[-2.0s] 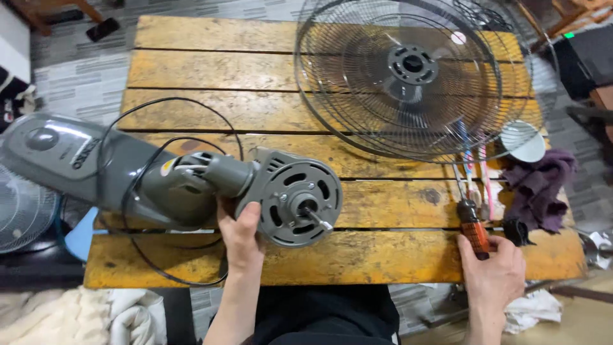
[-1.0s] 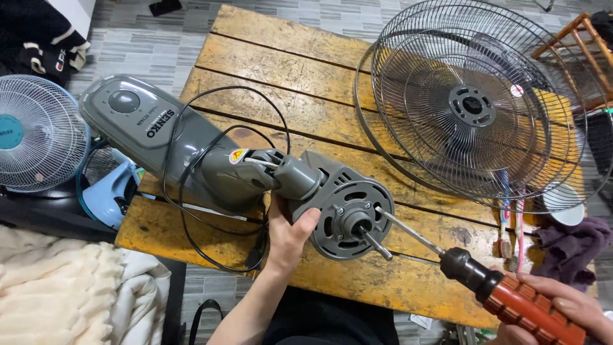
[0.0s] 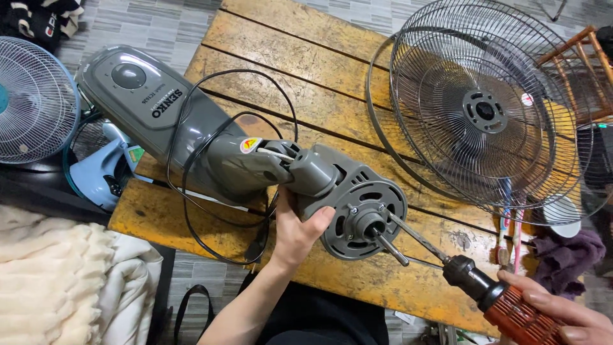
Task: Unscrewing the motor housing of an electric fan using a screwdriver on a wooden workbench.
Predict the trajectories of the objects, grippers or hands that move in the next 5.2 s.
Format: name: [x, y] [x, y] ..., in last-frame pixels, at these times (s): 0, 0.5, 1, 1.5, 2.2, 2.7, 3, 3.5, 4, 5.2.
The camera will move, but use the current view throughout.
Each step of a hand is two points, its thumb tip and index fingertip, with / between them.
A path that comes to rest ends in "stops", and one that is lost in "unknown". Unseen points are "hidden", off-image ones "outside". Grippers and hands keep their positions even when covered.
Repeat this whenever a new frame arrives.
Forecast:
orange-handled screwdriver: [490, 293] [482, 293] [476, 272] [466, 252] [492, 256] [480, 256] [477, 262] [472, 266] [457, 255] [455, 254]
right hand: [558, 325]/[521, 293] [562, 336]/[520, 299] [504, 328]/[582, 328] [558, 290]/[523, 278] [521, 297]/[560, 269] [490, 309]/[561, 259] [543, 302]/[534, 263] [497, 309]/[527, 284] [489, 314]/[533, 310] [543, 326]/[549, 316]

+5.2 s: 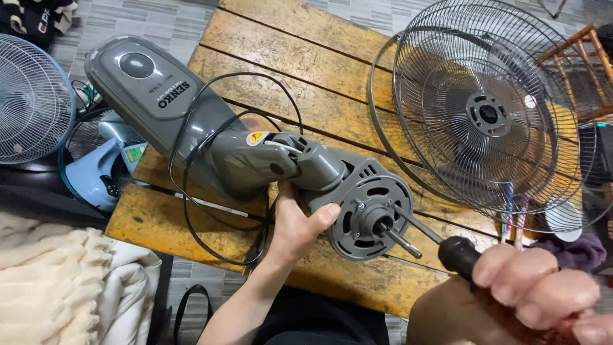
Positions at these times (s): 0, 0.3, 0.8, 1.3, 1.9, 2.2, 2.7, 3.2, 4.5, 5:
orange-handled screwdriver: [473, 266] [470, 248] [460, 256] [488, 283] [514, 284] [510, 265] [501, 270] [486, 278] [478, 274] [478, 270]
right hand: outside/[576, 335] [589, 329]/[570, 309] [577, 342]/[553, 330] outside outside/[611, 337] outside/[609, 304] outside/[595, 322] outside outside outside

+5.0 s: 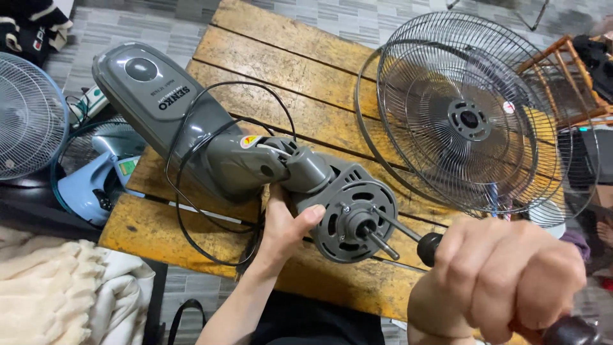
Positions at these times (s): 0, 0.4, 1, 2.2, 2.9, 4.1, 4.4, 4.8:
orange-handled screwdriver: [441, 253] [446, 252] [464, 257] [452, 258] [476, 261] [476, 279] [484, 266] [461, 256]
right hand: [556, 322]/[533, 318] [551, 330]/[526, 300] outside/[532, 290] [542, 328]/[517, 298] [562, 328]/[501, 262] outside/[502, 334] outside/[490, 285] outside/[532, 326]

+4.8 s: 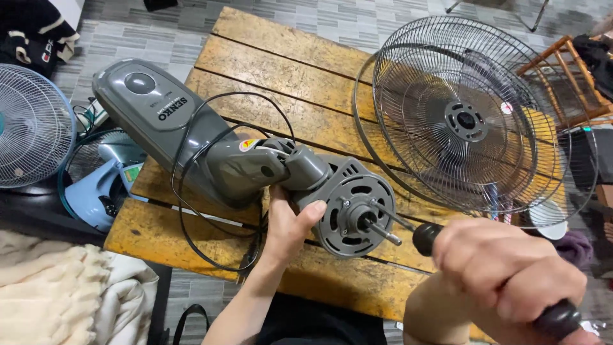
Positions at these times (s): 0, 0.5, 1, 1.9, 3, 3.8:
orange-handled screwdriver: [443, 247] [454, 243] [453, 240] [461, 229] [478, 234] [493, 276]
right hand: [589, 342]/[511, 314] [548, 329]/[523, 260] [554, 294]/[511, 300] [579, 313]/[521, 228] [574, 318]/[559, 283] [608, 338]/[572, 341]

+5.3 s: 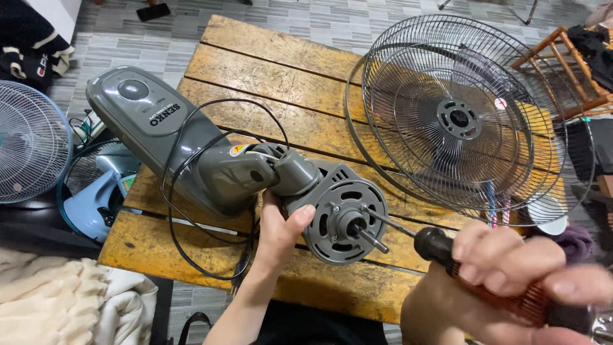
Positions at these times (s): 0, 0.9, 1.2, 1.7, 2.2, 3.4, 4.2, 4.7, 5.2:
orange-handled screwdriver: [454, 255] [463, 252] [467, 242] [460, 238] [456, 242] [419, 201] [413, 196] [411, 207] [519, 261]
right hand: [575, 342]/[517, 294] outside/[568, 262] [567, 321]/[550, 238] [562, 291]/[559, 227] outside/[516, 267] [384, 220]/[379, 216] [383, 222]/[373, 208] [369, 216]/[371, 214] outside/[596, 285]

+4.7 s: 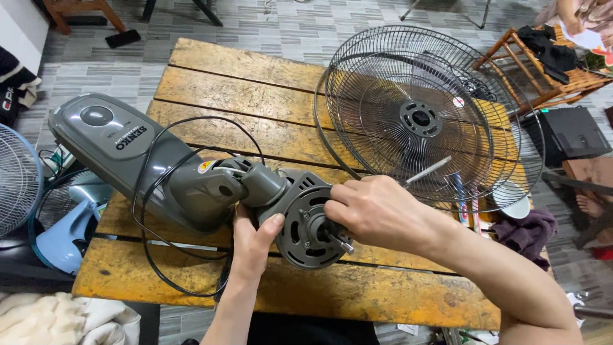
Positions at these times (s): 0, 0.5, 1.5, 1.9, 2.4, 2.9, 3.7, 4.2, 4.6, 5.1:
orange-handled screwdriver: [375, 203] [468, 242] [430, 246] [416, 241] [400, 243] [400, 239] [413, 231] [424, 221] [417, 229] [431, 195]
right hand: [337, 216]/[339, 214] [568, 285]/[533, 255] [538, 280]/[518, 290] [514, 275]/[498, 278] [440, 297]/[492, 253] [489, 299]/[495, 260] [451, 257]/[504, 231] [453, 251]/[510, 226] [488, 275]/[502, 233] [414, 241]/[423, 226]

